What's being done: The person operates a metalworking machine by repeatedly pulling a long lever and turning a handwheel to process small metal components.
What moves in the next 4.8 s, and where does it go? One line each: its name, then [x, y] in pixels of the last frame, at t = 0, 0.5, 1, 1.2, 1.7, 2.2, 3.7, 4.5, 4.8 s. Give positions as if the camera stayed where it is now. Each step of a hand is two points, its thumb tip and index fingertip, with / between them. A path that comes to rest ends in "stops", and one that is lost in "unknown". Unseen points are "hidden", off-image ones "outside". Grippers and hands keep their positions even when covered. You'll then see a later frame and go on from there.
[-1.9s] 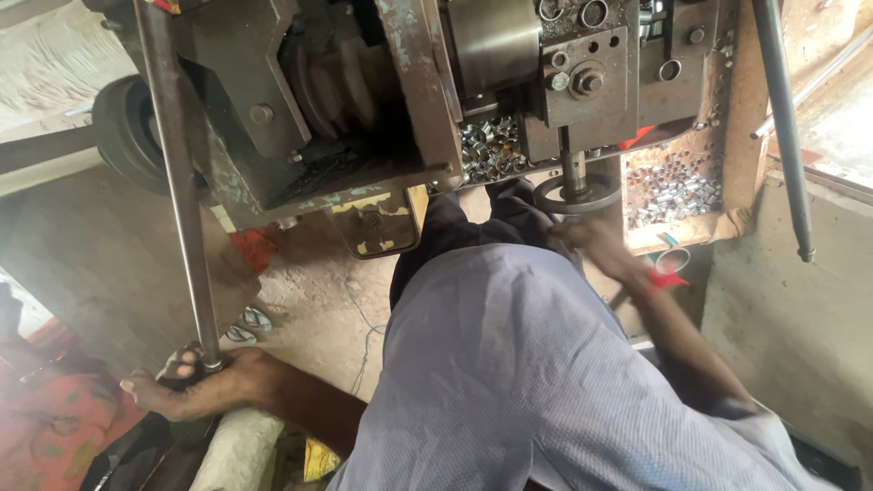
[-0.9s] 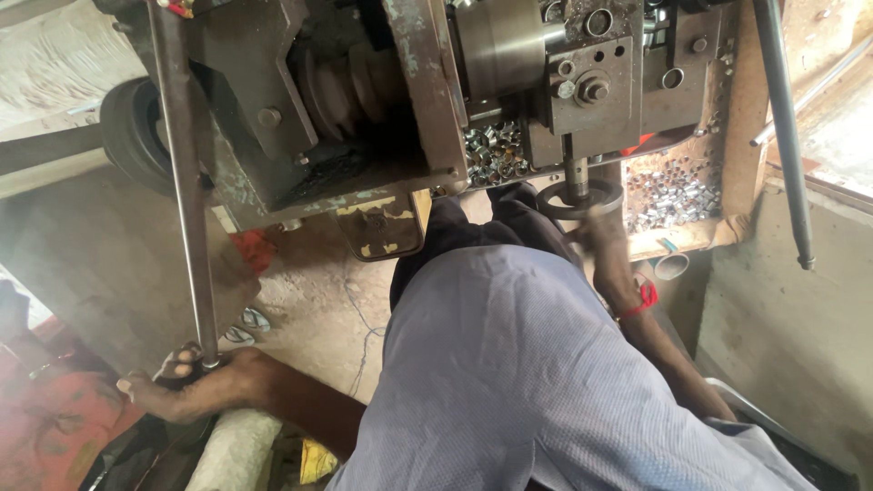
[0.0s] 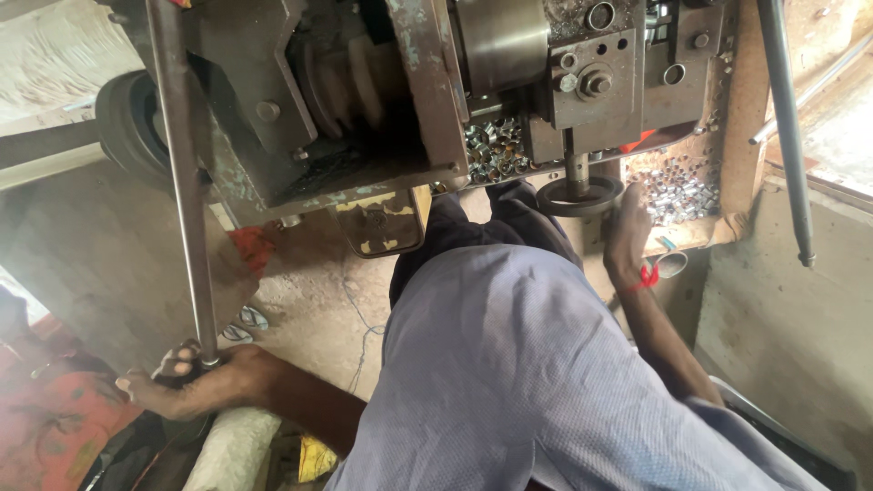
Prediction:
left hand: [134, 390]/[127, 368] [130, 388]/[126, 374] [130, 385]/[127, 367] [126, 387]/[125, 371] [128, 386]/[126, 370] [131, 386]/[128, 368] [127, 373]/[130, 354] stops
right hand: [630, 187]/[602, 205] [584, 214]/[572, 222] [553, 214]/[547, 206] [591, 206]/[578, 207] [644, 178]/[602, 194] [649, 173]/[607, 203] [577, 200]/[577, 190] [655, 172]/[620, 207] [567, 204]/[564, 192]

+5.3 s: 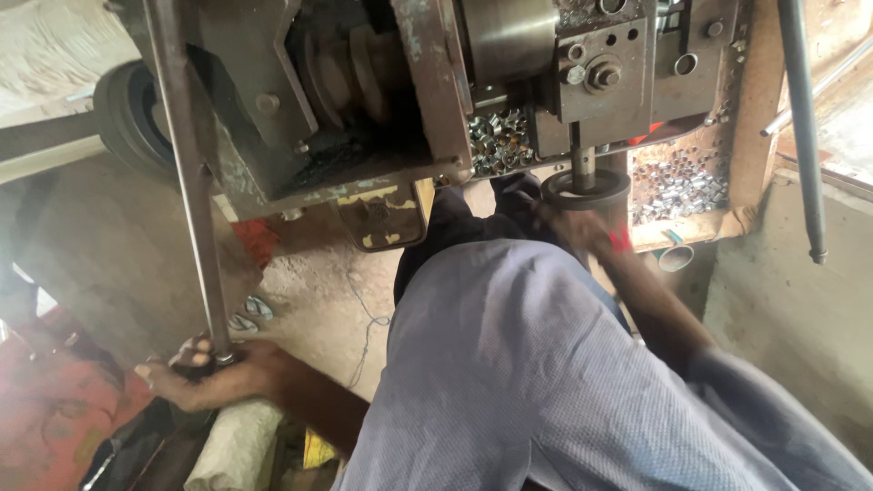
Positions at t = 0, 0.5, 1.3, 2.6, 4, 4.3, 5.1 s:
left hand: [153, 374]/[155, 361] [135, 377]/[139, 360] [135, 379]/[137, 362] [130, 375]/[141, 360] [135, 373]/[138, 357] [138, 372]/[142, 359] [132, 377]/[131, 359]
right hand: [561, 207]/[554, 202] [589, 215]/[577, 212] [663, 166]/[619, 197] [558, 203]/[555, 197] [574, 198]/[569, 198] [603, 211]/[586, 214] [596, 191]/[587, 186]

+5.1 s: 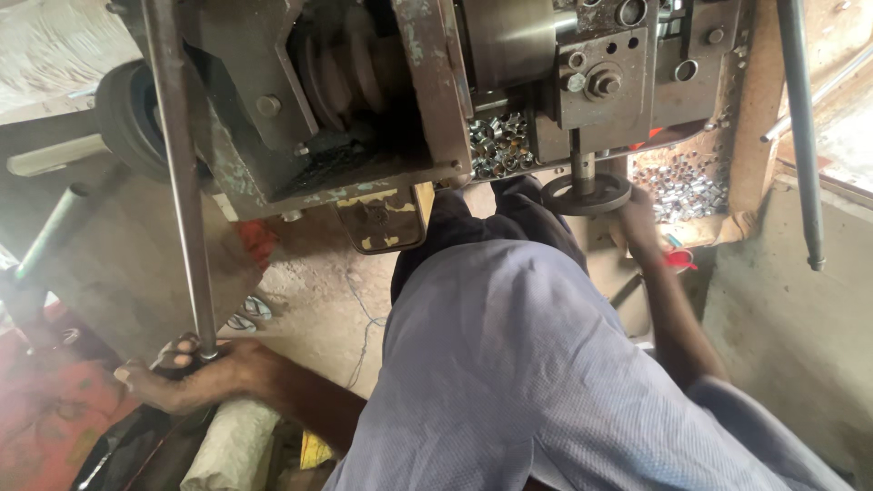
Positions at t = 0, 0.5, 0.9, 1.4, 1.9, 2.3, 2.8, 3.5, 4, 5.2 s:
long steel lever: [184, 172] [183, 176] [187, 176] [185, 173] [189, 171] [206, 183] [188, 174] [190, 183] [189, 185] [176, 176]
left hand: [126, 378]/[125, 360] [124, 378]/[128, 361] [129, 378]/[130, 360] [129, 379]/[137, 364] [146, 379]/[159, 364] [202, 360]/[191, 360] [149, 369]/[124, 377] [134, 377]/[138, 363] [131, 380]/[136, 364] [126, 384]/[130, 364]
right hand: [591, 197]/[582, 192] [650, 175]/[606, 184] [653, 173]/[608, 191] [595, 200]/[588, 198] [569, 202]/[564, 193] [549, 202]/[557, 194] [537, 204]/[541, 198] [615, 192]/[591, 197] [652, 173]/[615, 210] [541, 213]/[544, 205]

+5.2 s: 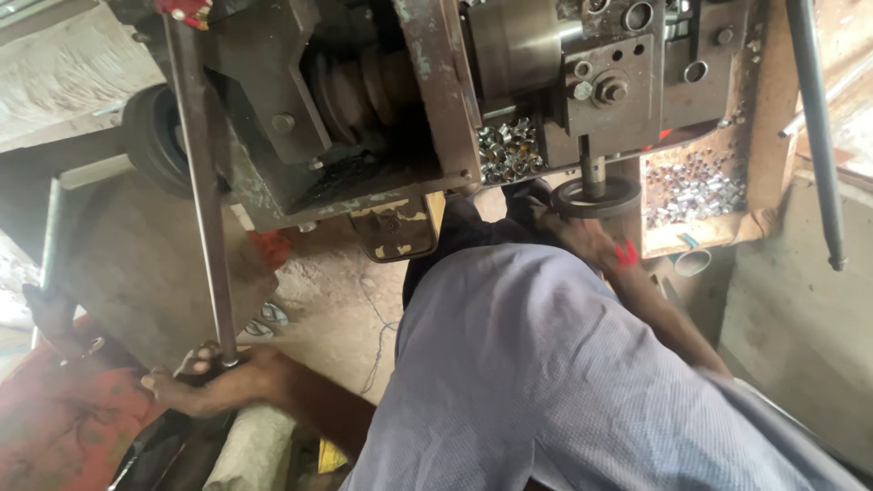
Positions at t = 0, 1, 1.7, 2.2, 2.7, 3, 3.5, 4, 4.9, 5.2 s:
long steel lever: [205, 185] [209, 186] [215, 185] [218, 183] [241, 191] [223, 191] [219, 193] [229, 190] [219, 190] [230, 186]
left hand: [163, 386]/[166, 366] [160, 382]/[167, 365] [165, 379]/[168, 360] [204, 367]/[173, 373] [253, 359]/[243, 370] [212, 367]/[189, 372] [210, 356]/[176, 381] [214, 354]/[180, 367] [215, 352]/[180, 374] [227, 358]/[190, 373]
right hand: [562, 214]/[565, 205] [675, 168]/[629, 187] [620, 203]/[609, 216] [585, 203]/[585, 191] [563, 198]/[568, 192] [554, 209]/[560, 202] [598, 205]/[589, 196] [688, 175]/[646, 204] [612, 206]/[605, 199] [572, 210]/[574, 203]

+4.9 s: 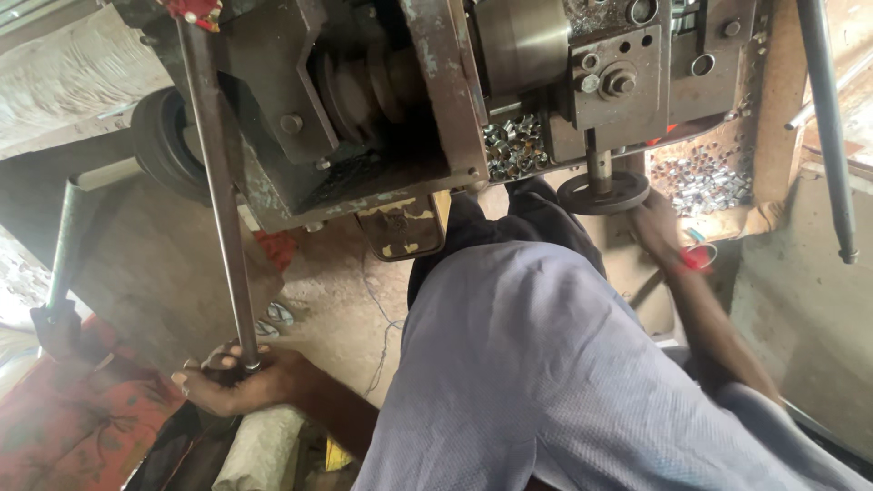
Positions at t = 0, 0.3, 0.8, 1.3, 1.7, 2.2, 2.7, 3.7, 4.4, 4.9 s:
left hand: [222, 352]/[187, 374] [233, 358]/[197, 373] [176, 386]/[174, 375] [213, 350]/[179, 369] [219, 349]/[181, 369] [182, 378]/[182, 369] [182, 385]/[194, 367] [169, 379]/[192, 359] [172, 376]/[193, 359] [176, 377]/[189, 358]
right hand: [616, 203]/[609, 195] [575, 207]/[577, 200] [614, 211]/[599, 209] [666, 182]/[626, 195] [684, 171]/[647, 208] [573, 204]/[571, 203] [571, 205]/[569, 202] [666, 179]/[630, 189] [592, 205]/[585, 203] [579, 215]/[572, 207]

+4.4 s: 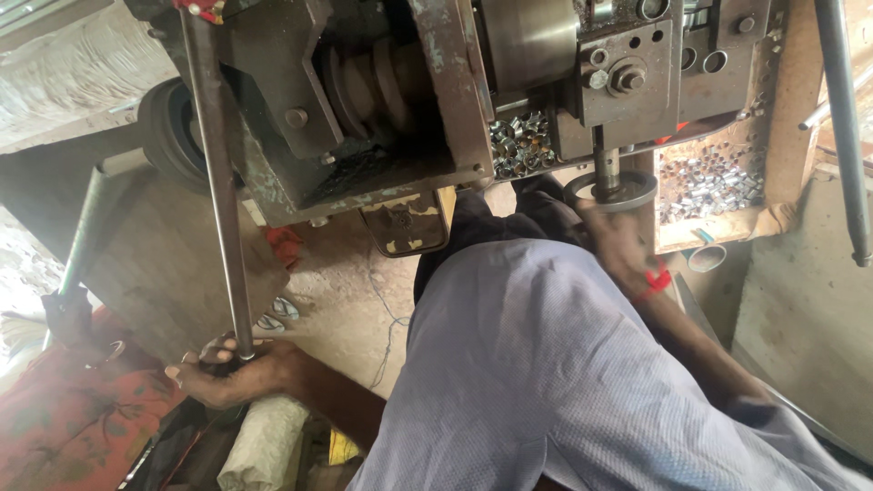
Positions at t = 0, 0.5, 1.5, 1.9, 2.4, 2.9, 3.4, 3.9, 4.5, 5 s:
left hand: [170, 373]/[191, 356] [174, 374]/[188, 355] [168, 371]/[195, 351] [169, 377]/[193, 354] [171, 374]/[192, 357] [195, 363]/[182, 366] [174, 369]/[193, 351] [216, 340]/[178, 362] [214, 350]/[180, 362] [210, 355]/[185, 359]
right hand: [595, 204]/[587, 202] [581, 214]/[575, 207] [650, 183]/[617, 193] [681, 165]/[643, 201] [571, 207]/[569, 201] [585, 202]/[579, 191] [596, 220]/[588, 213] [646, 185]/[621, 185] [689, 162]/[651, 197] [604, 187]/[604, 185]

